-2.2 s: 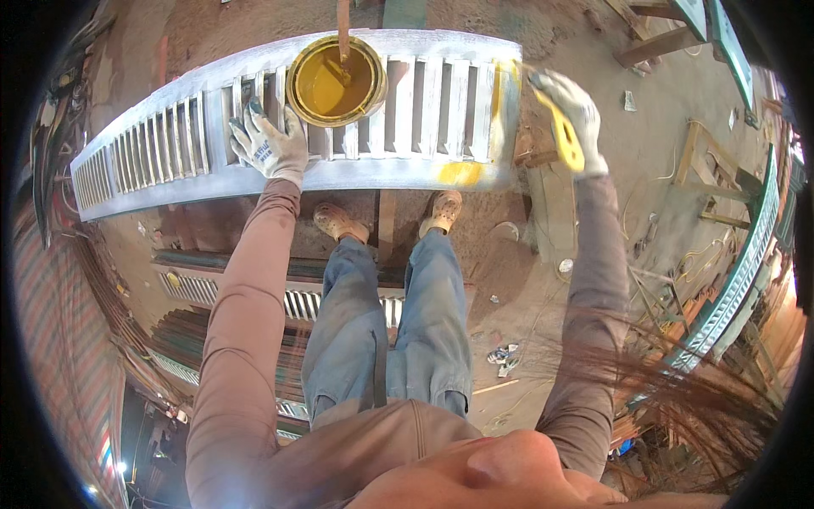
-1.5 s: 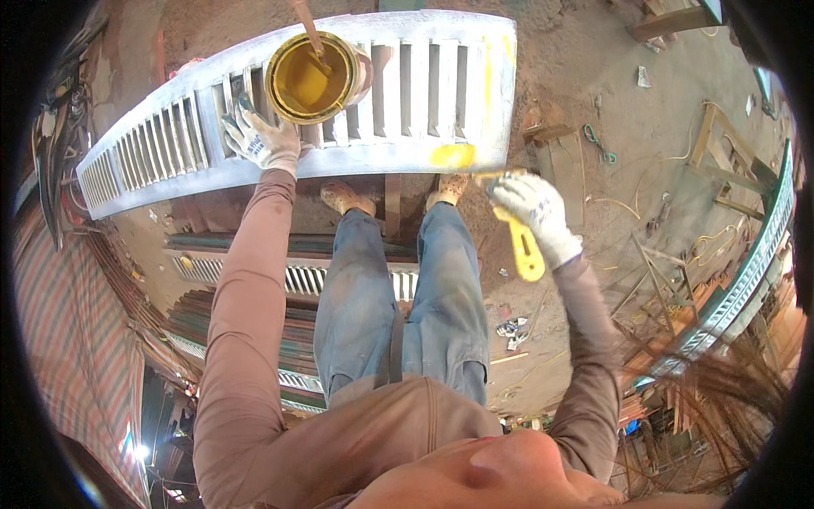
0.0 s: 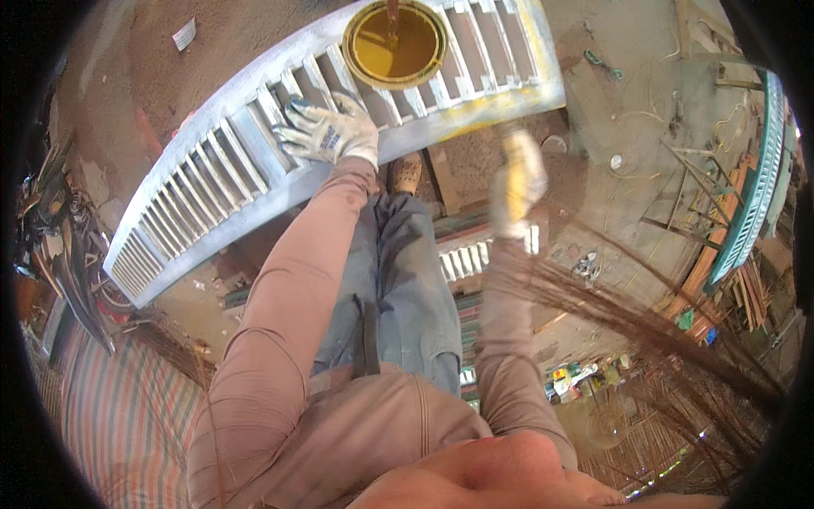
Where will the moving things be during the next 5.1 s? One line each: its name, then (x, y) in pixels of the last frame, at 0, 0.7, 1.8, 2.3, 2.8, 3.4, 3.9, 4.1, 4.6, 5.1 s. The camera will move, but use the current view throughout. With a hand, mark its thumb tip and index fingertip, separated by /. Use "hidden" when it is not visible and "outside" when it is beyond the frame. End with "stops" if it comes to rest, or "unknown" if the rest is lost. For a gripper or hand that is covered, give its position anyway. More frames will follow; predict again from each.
yellow-handled putty knife: (515, 178) (496, 181) (441, 182) (327, 233) (380, 233) (349, 245) (387, 227) (427, 181) (371, 237) (405, 220)
left hand: (338, 94)/(291, 102) (311, 120)/(261, 123) (253, 131)/(216, 131) (260, 126)/(229, 129) (257, 129)/(227, 133) (256, 127)/(220, 131) (257, 127)/(223, 131) stops
right hand: (507, 147)/(511, 134) (483, 146)/(474, 135) (443, 156)/(442, 137) (338, 206)/(336, 190) (386, 201)/(385, 186) (359, 213)/(353, 199) (391, 196)/(385, 179) (426, 160)/(429, 140) (364, 206)/(356, 195) (401, 190)/(400, 172)

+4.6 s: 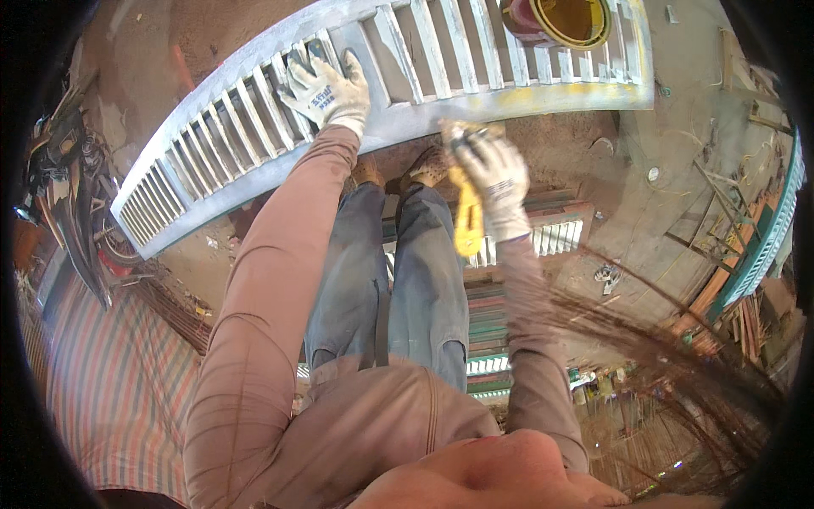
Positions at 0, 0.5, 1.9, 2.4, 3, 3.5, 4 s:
yellow-handled putty knife: (467, 197) (504, 185) (423, 201) (538, 192) (627, 58) hidden hidden
open can of yellow putty with stir stick: (560, 19) (560, 19) (560, 19) (560, 19) (560, 19) (560, 19) (531, 14)
left hand: (349, 56)/(307, 55) (352, 56)/(309, 54) (274, 128)/(256, 107) (279, 124)/(258, 109) (345, 241)/(332, 234) (410, 320)/(416, 316) (448, 310)/(453, 305)
right hand: (462, 162)/(459, 148) (503, 154)/(508, 135) (411, 187)/(416, 166) (514, 196)/(523, 181) (611, 66)/(623, 49) outside outside

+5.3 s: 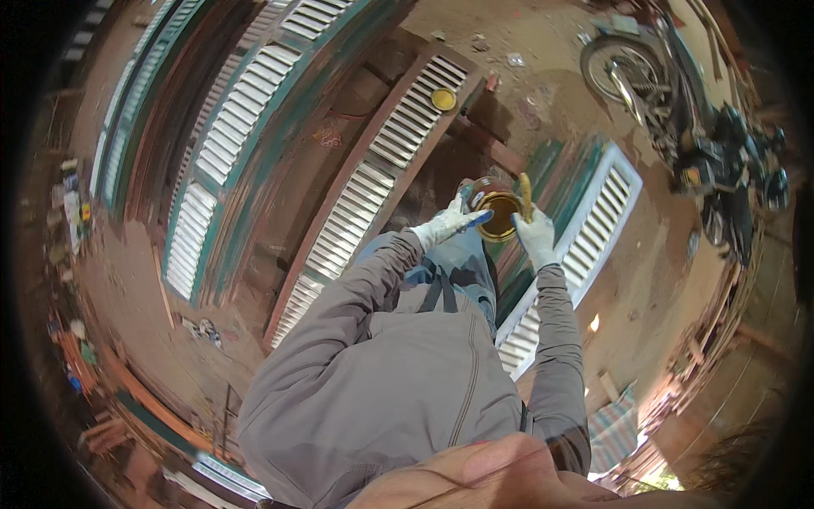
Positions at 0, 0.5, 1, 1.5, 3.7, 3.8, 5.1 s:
yellow-handled putty knife: (525, 199) (486, 143) (508, 169) (469, 157) (296, 28) (293, 40) (515, 357)
open can of yellow putty with stir stick: (493, 210) (436, 168) (377, 162) (374, 155) (425, 232) (425, 233) (531, 329)
round yellow can lid: (443, 99) (443, 99) (443, 99) (443, 99) (311, 27) (308, 36) (524, 348)
left hand: (482, 210)/(466, 186) (428, 170)/(418, 175) (375, 166)/(386, 170) (373, 160)/(382, 163) (433, 230)/(436, 219) (435, 233)/(436, 221) (544, 315)/(542, 306)
right hand: (516, 213)/(525, 204) (484, 153)/(487, 158) (501, 165)/(503, 167) (473, 165)/(474, 160) (313, 36)/(301, 20) (313, 52)/(295, 38) (505, 355)/(500, 357)

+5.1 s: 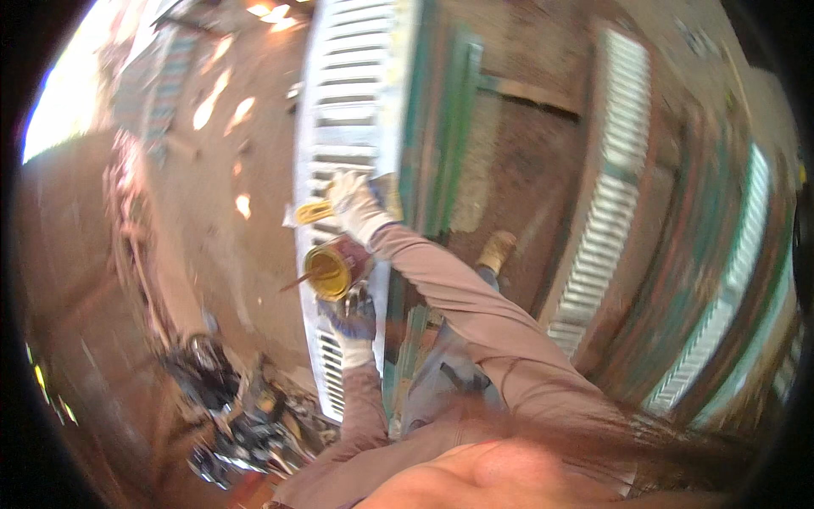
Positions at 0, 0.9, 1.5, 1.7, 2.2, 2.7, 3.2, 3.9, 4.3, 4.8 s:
yellow-handled putty knife: (323, 209) (579, 329) (581, 319) (579, 318) (576, 328) (580, 337) (584, 346) (601, 366) (626, 379) (638, 374)
open can of yellow putty with stir stick: (336, 267) hidden hidden hidden (427, 230) stops
round yellow can lid: (315, 211) hidden hidden hidden hidden (420, 173) stops
brown-framed shutter with white slats: (608, 223) (608, 223) (587, 239) (583, 239) (591, 240) (597, 244) (605, 247) (627, 275) (661, 278) (687, 281)
left hand: (338, 301)/(342, 290) (542, 199)/(534, 201) (555, 188)/(542, 193) (553, 186)/(543, 194) (558, 188)/(548, 197) (572, 201)/(559, 213) (563, 199)/(556, 211) (579, 201)/(568, 200) (620, 205)/(617, 213) (661, 229)/(656, 236)
right hand: (338, 202)/(343, 189) (575, 337)/(582, 336) (577, 325)/(572, 327) (578, 323)/(572, 326) (571, 330)/(570, 332) (580, 342)/(589, 342) (571, 351)/(581, 353) (592, 371)/(603, 370) (615, 382)/(625, 384) (626, 374)/(632, 376)

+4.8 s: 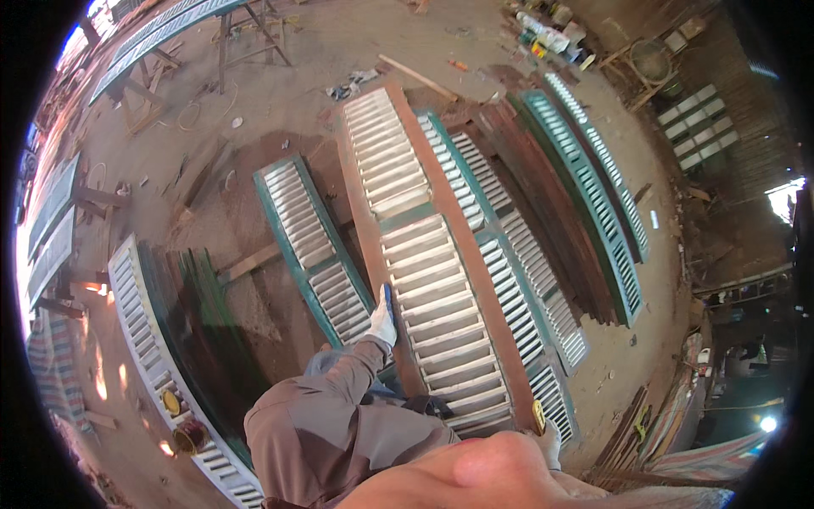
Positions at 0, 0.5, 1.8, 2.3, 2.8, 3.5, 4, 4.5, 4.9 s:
yellow-handled putty knife: (539, 417) (556, 385) (526, 331) (446, 329) (330, 177) (205, 158) (230, 148) (229, 147) (227, 166)
brown-framed shutter with white slats: (439, 305) (477, 313) (426, 150) stops
left hand: (382, 288)/(394, 296) (424, 289)/(432, 304) (347, 424)/(339, 432) (302, 443)/(304, 449) (285, 327)/(287, 328) (162, 297)/(165, 300) (188, 220)/(188, 229) (199, 188)/(199, 192) (192, 196)/(192, 199)
right hand: (520, 434)/(535, 424) (548, 398)/(553, 389) (526, 340)/(528, 336) (454, 333)/(451, 325) (319, 180)/(316, 169) (199, 160)/(203, 155) (223, 148)/(229, 147) (226, 147)/(231, 142) (227, 169)/(227, 160)

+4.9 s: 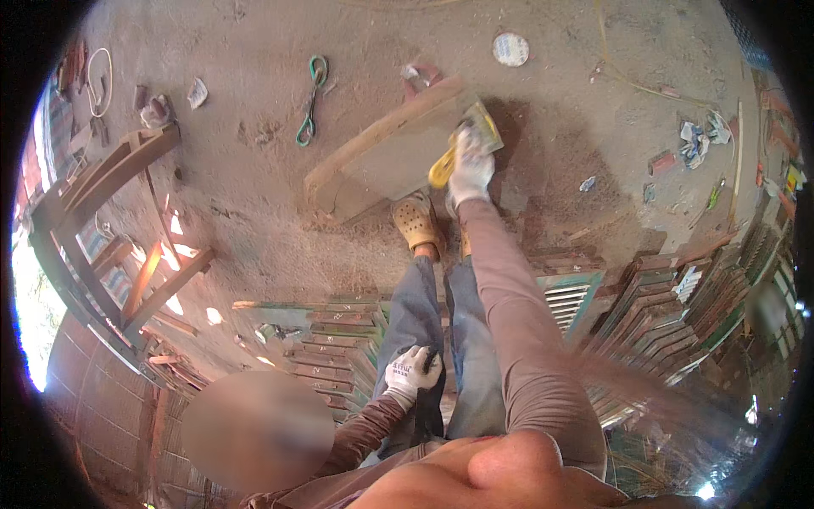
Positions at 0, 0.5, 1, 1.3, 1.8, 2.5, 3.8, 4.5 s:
yellow-handled putty knife: (460, 150) (555, 227) (558, 251) (568, 245) (705, 286) (604, 439) outside (572, 492)
yellow air hose with green blow gun: (714, 195) (714, 195) (714, 195) (714, 195) (687, 323) (640, 437) (510, 485) (549, 492)
left hand: (437, 358)/(431, 352) (413, 285)/(398, 276) (600, 101)/(597, 78) (555, 72)/(548, 46) (685, 342)/(679, 343) unknown
right hand: (458, 156)/(462, 131) (552, 226)/(545, 208) (558, 239)/(552, 235) (569, 233)/(565, 226) (706, 299)/(717, 268) (614, 445)/(621, 438) (499, 453)/(498, 454) (557, 473)/(557, 473)

